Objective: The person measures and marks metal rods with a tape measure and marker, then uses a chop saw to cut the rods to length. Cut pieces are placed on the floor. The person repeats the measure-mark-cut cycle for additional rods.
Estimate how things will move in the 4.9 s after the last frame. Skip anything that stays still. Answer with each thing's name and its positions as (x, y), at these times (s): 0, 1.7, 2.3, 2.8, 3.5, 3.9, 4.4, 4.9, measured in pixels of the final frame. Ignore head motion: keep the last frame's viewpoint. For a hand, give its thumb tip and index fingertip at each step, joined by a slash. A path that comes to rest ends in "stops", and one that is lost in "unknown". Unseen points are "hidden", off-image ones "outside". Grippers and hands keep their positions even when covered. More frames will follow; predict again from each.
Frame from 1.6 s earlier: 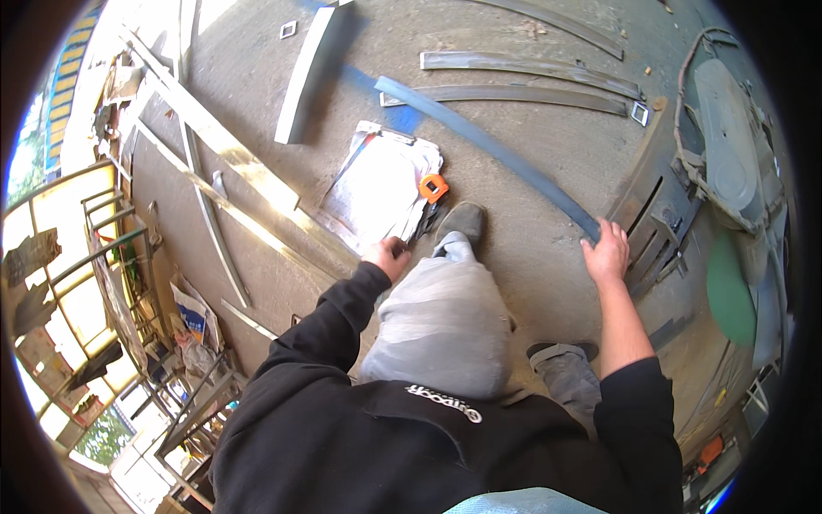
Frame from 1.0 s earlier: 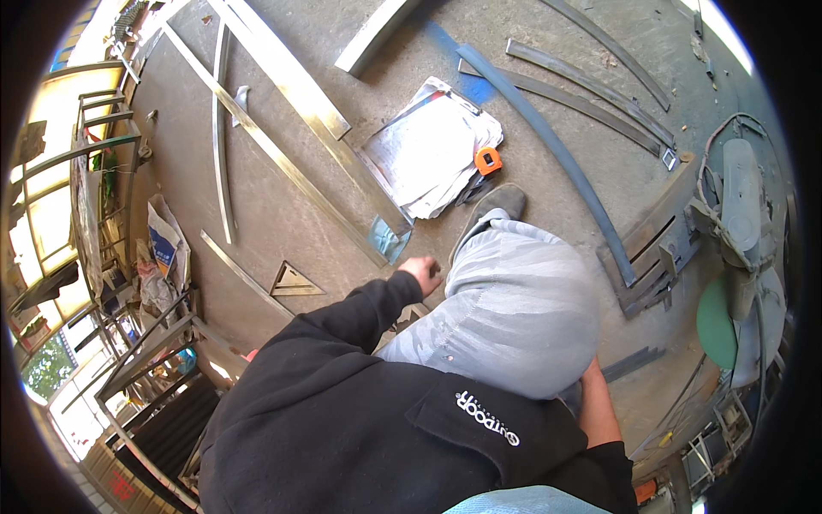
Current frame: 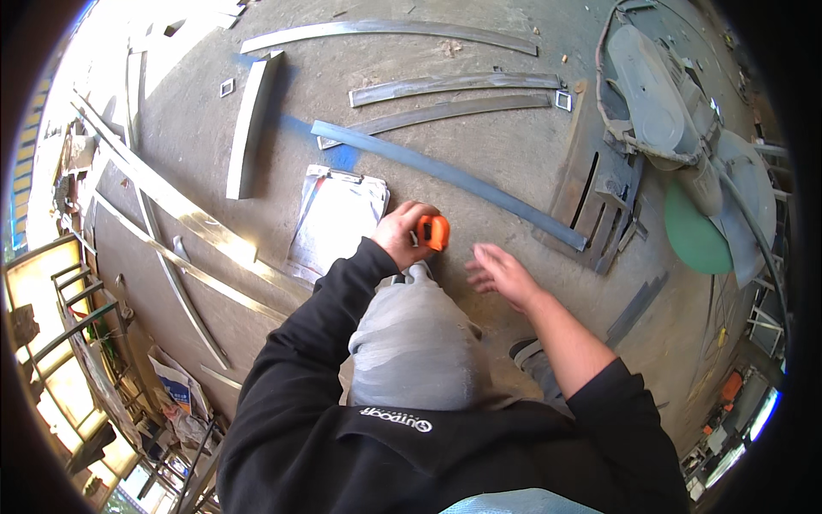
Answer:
orange tape measure: (434, 233) (534, 263) (546, 257) (592, 263) (590, 259) (597, 266) (598, 278) (586, 297)
left hand: (431, 245)/(435, 215) (361, 152)/(361, 155) (369, 152)/(370, 157) (392, 163)/(387, 165) (370, 244)/(366, 244) (370, 306)/(363, 302) (383, 251)/(376, 249) (367, 258)/(355, 253)
right hand: (477, 251)/(470, 254) (528, 261)/(528, 265) (539, 255)/(539, 256) (585, 261)/(586, 262) (582, 257)/(585, 259) (590, 263)/(593, 267) (590, 276)/(594, 280) (578, 283)/(580, 287)

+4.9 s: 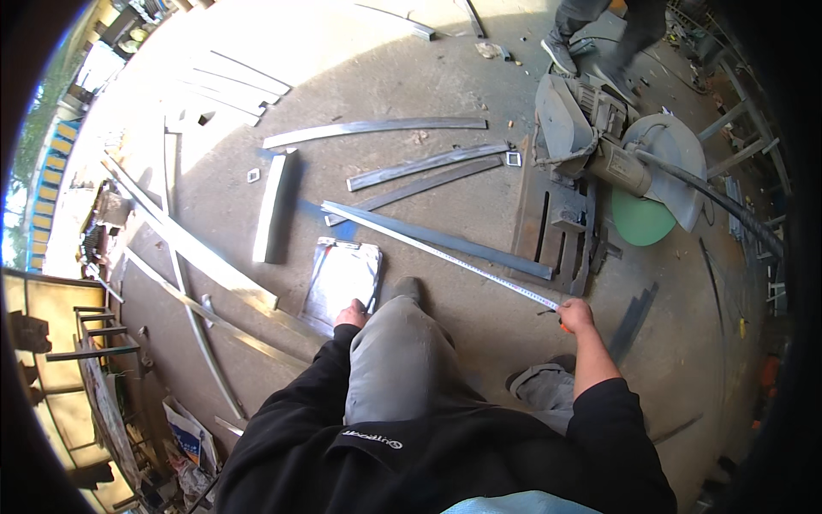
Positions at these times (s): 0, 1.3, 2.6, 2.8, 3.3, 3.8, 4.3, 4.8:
orange tape measure: (565, 316) (566, 309) (565, 279) (565, 279) (561, 270) (561, 270) (556, 272) hidden
black marker pen: hidden (365, 247) (420, 238) (423, 237) (486, 270) (533, 269) (559, 273) (557, 273)
left hand: (368, 312)/(358, 309) (362, 256)/(361, 269) (411, 246)/(406, 253) (414, 246)/(411, 251) (472, 269)/(474, 270) (464, 265)/(461, 277) (445, 264)/(439, 258) (439, 267)/(433, 261)
right hand: (557, 308)/(561, 312) (552, 314)/(563, 303) (554, 278)/(567, 277) (558, 275)/(572, 278) (487, 264)/(481, 272) (533, 260)/(525, 268) (550, 265)/(547, 263) (547, 267)/(543, 267)

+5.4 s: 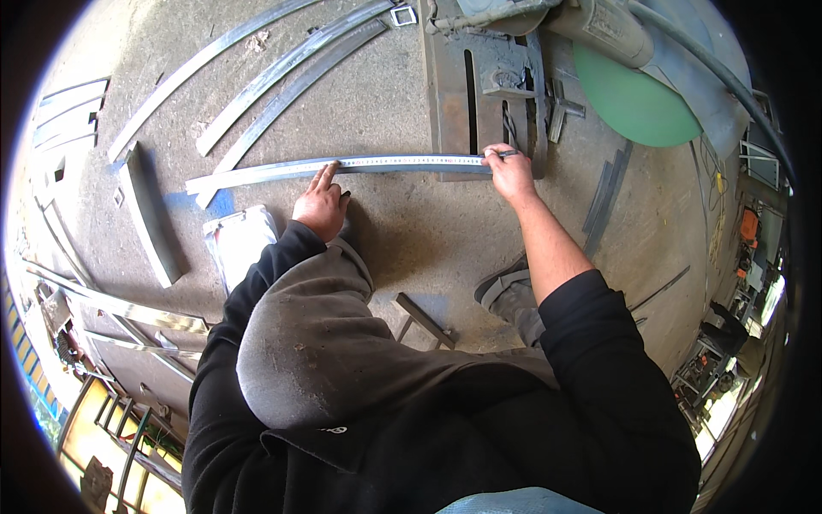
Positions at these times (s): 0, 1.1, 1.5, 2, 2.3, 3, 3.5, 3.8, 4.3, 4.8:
black marker pen: (502, 154) (501, 153) (500, 154) (500, 155) (502, 155) (517, 159) (516, 161) (517, 161) (418, 178) (397, 179)
left hand: (345, 198)/(335, 193) (345, 200)/(334, 196) (344, 200)/(333, 197) (343, 200)/(334, 196) (342, 201)/(333, 197) (343, 200)/(333, 197) (341, 199)/(331, 197) (342, 198)/(333, 194) (347, 194)/(347, 185) (349, 196)/(351, 186)
right hand: (488, 152)/(485, 151) (488, 151)/(485, 150) (487, 153)/(485, 152) (486, 151)/(485, 151) (487, 153)/(485, 152) (501, 153)/(499, 143) (501, 161)/(517, 144) (504, 156)/(519, 142) (407, 174)/(408, 176) (391, 171)/(391, 177)

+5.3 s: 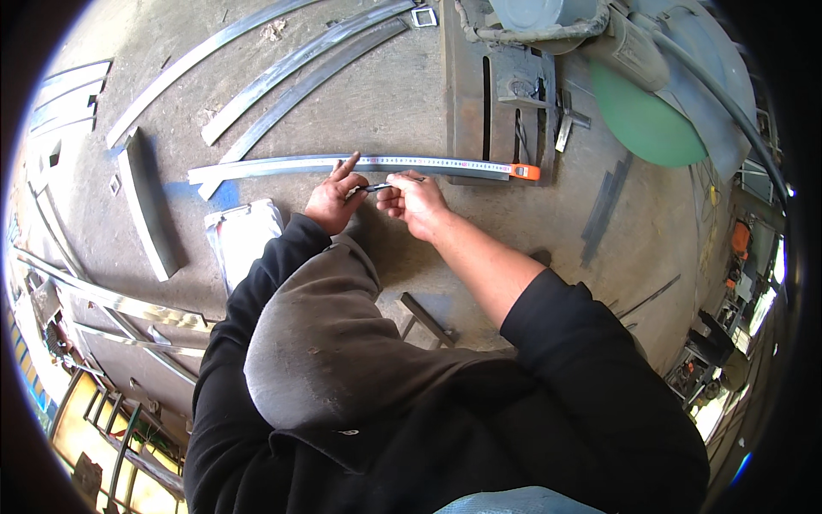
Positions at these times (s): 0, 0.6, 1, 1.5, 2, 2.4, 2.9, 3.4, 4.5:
orange tape measure: (525, 172) (525, 172) (525, 171) (525, 171) (530, 173) (531, 173) (526, 173) (525, 173) (534, 194)
black marker pen: (384, 186) (481, 214) (538, 184) hidden hidden hidden hidden hidden hidden
left hand: (363, 197)/(365, 186) (368, 209)/(372, 180) (370, 209)/(372, 167) (367, 209)/(366, 167) (362, 209)/(361, 168) (358, 209)/(359, 168) (356, 212)/(357, 173) (358, 213)/(358, 173) (359, 191)/(355, 168)
right hand: (390, 175)/(387, 181) (471, 183)/(467, 194) (517, 170)/(538, 172) (513, 165)/(526, 167) (515, 167)/(528, 171) (516, 167)/(528, 172) (509, 166)/(521, 170) (510, 166)/(524, 168) (526, 189)/(535, 188)

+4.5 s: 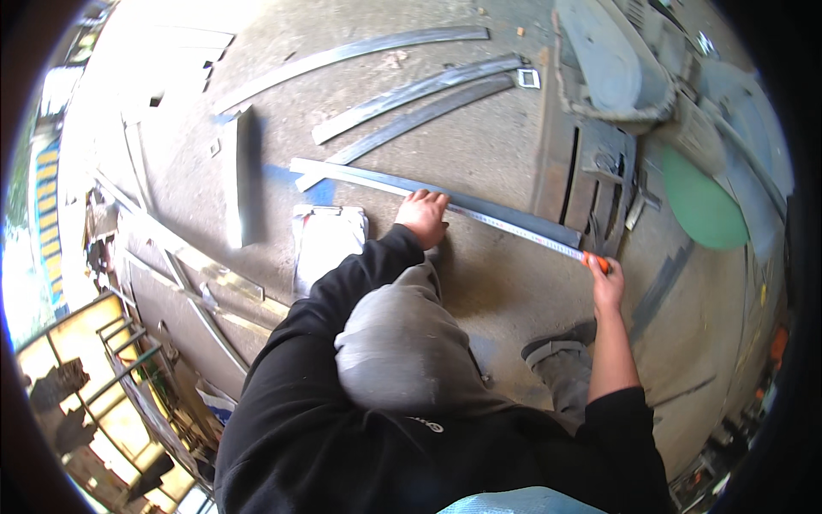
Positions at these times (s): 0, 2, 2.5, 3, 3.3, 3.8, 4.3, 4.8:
orange tape measure: (597, 263) (549, 259) (550, 255) (603, 261) (603, 254) (602, 252) (602, 252) (602, 260)
left hand: (444, 224)/(445, 203) (447, 215)/(445, 214) (444, 211)/(444, 207) (413, 203)/(407, 191) (415, 214)/(409, 185) (416, 218)/(413, 185) (417, 218)/(414, 185) (412, 208)/(410, 184)
right hand: (591, 258)/(599, 259) (541, 258)/(557, 256) (538, 253)/(555, 251) (595, 256)/(611, 255) (594, 251)/(612, 250) (593, 249)/(610, 247) (593, 248)/(610, 248) (595, 254)/(609, 254)

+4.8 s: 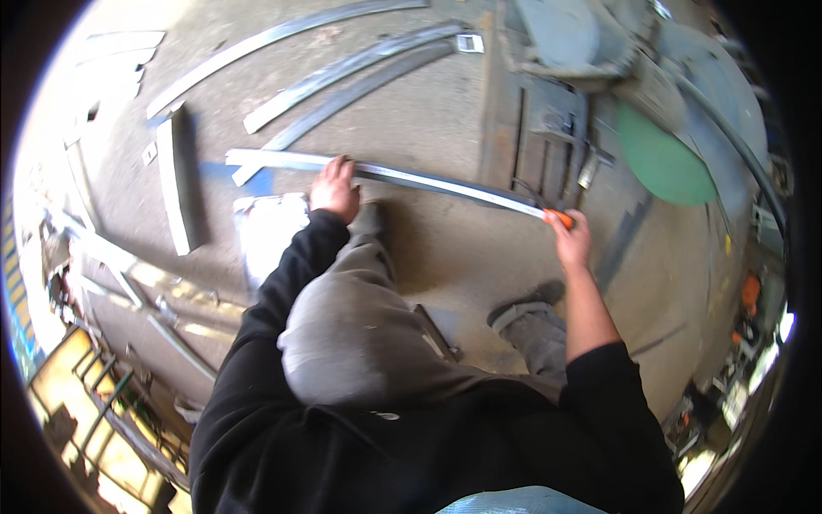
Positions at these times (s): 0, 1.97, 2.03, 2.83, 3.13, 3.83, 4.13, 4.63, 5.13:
blue-grey metal rod: (380, 172) (380, 172) (380, 172) (380, 172) (380, 172) (380, 172) (380, 172) (385, 180) (421, 144)
orange tape measure: (559, 220) (312, 231) (311, 231) (323, 238) (325, 242) (332, 250) (332, 250) (332, 250) hidden
black marker pen: hidden (479, 237) (479, 237) (480, 237) (472, 246) (490, 241) (504, 256) hidden hidden
left hand: (355, 187)/(351, 162) (297, 250)/(293, 255) (299, 246)/(295, 250) (309, 255)/(308, 253) (321, 248)/(317, 245) (287, 250)/(281, 249) (304, 227)/(292, 217) (368, 187)/(366, 168) (407, 151)/(403, 136)
right hand: (551, 214)/(566, 214) (462, 243)/(476, 233) (463, 242)/(477, 233) (465, 239)/(476, 236) (462, 216)/(461, 231) (471, 237)/(475, 236) (489, 250)/(493, 251) (481, 271)/(487, 267) (506, 287)/(511, 285)

